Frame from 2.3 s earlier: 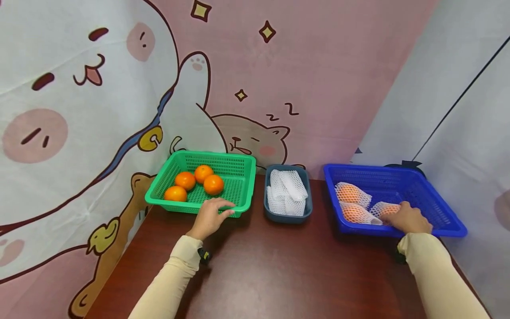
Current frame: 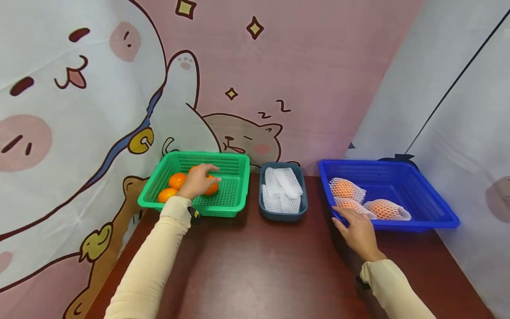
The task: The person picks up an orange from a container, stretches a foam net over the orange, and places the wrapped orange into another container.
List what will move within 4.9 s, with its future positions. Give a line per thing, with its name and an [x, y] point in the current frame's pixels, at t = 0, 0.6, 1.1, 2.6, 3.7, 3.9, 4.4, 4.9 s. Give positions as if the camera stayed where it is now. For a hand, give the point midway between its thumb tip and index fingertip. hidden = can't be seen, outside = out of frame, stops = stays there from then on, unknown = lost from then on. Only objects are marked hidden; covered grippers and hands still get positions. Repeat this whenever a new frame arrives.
orange: [211, 186] [211, 186] [211, 187] [279, 243] [265, 246] [263, 248] [261, 244] [261, 244]
left hand: [226, 175] [221, 173] [221, 183] [288, 236] [269, 237] [267, 237] [257, 227] [237, 210]

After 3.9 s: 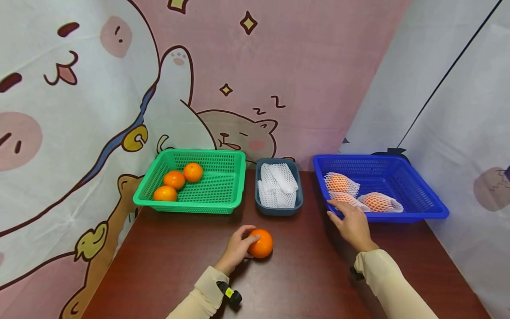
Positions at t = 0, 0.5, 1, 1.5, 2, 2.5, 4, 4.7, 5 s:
white foam net: [284, 178] [284, 178] [284, 178] [284, 178] [284, 178] [278, 178] [267, 199] [267, 205] [267, 213]
left hand: [263, 233] [253, 222] [234, 206] [231, 207] [232, 207] [232, 207] [253, 192] [263, 207] [272, 209]
right hand: [334, 207] [335, 207] [335, 208] [330, 195] [289, 183] [285, 179] [288, 203] [282, 202] [270, 214]

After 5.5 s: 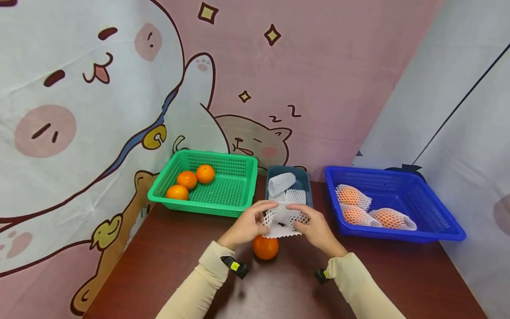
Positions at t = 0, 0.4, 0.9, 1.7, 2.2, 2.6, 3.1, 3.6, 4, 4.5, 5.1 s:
orange: [265, 246] [265, 246] [268, 247] [277, 227] [275, 233] [274, 232] [271, 226] [271, 224] [267, 220] [271, 219] [271, 217]
white foam net: [283, 221] [289, 224] [292, 228] [290, 237] [283, 225] [282, 225] [279, 220] [272, 215] stops
left hand: [280, 219] [284, 220] [273, 238] [280, 226] [279, 233] [279, 231] [274, 222] [272, 219] stops
right hand: [295, 216] [299, 221] [301, 225] [292, 232] [292, 220] [292, 222] [291, 224] [291, 225] [281, 237] [285, 232] [283, 234]

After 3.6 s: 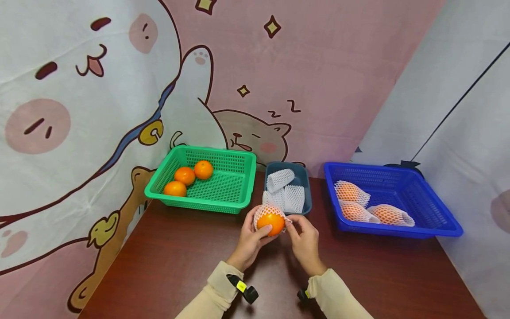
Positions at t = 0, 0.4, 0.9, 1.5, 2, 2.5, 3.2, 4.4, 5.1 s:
orange: [270, 222] [266, 217] [271, 216] [270, 214] [271, 215] [273, 230] [276, 231] [282, 239] [348, 176]
white foam net: [271, 213] [270, 211] [271, 212] [271, 211] [269, 215] [272, 230] [276, 231] [280, 239] [346, 175]
left hand: [271, 216] [269, 211] [272, 215] [270, 214] [268, 215] [269, 221] [276, 226] [248, 207] [248, 206]
right hand: [291, 222] [280, 235] [284, 229] [283, 231] [284, 226] [287, 224] [288, 224] [286, 237] [353, 176]

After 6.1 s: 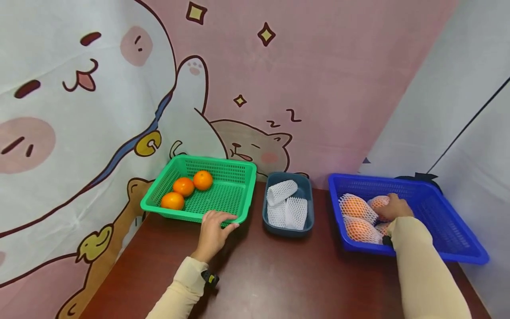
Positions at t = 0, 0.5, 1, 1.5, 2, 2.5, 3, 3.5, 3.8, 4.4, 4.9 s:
orange: [202, 180] [202, 180] [202, 180] [202, 180] [202, 180] [202, 180] [205, 179] [212, 172] [218, 167] [273, 257] [276, 267]
left hand: [243, 222] [244, 221] [243, 221] [243, 222] [230, 200] [211, 167] [214, 179] unknown
right hand: [390, 204] [390, 188] [348, 209] [344, 228] stops

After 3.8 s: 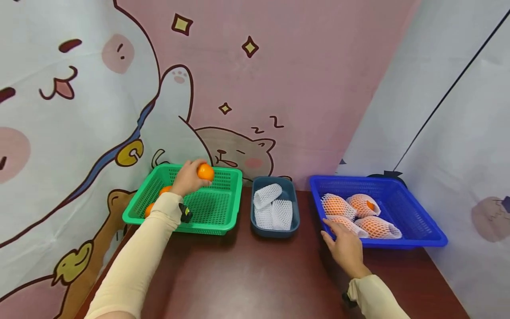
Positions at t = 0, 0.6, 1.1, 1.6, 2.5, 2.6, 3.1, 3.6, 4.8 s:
orange: [205, 173] [264, 257] [267, 268] [271, 269] stops
left hand: [215, 174] [275, 256] [278, 268] [280, 269] [273, 259] [261, 244] [228, 226] stops
right hand: [329, 226] [329, 226] [329, 226] [329, 225] [329, 226] [329, 225] [329, 225] [298, 203] [272, 190]

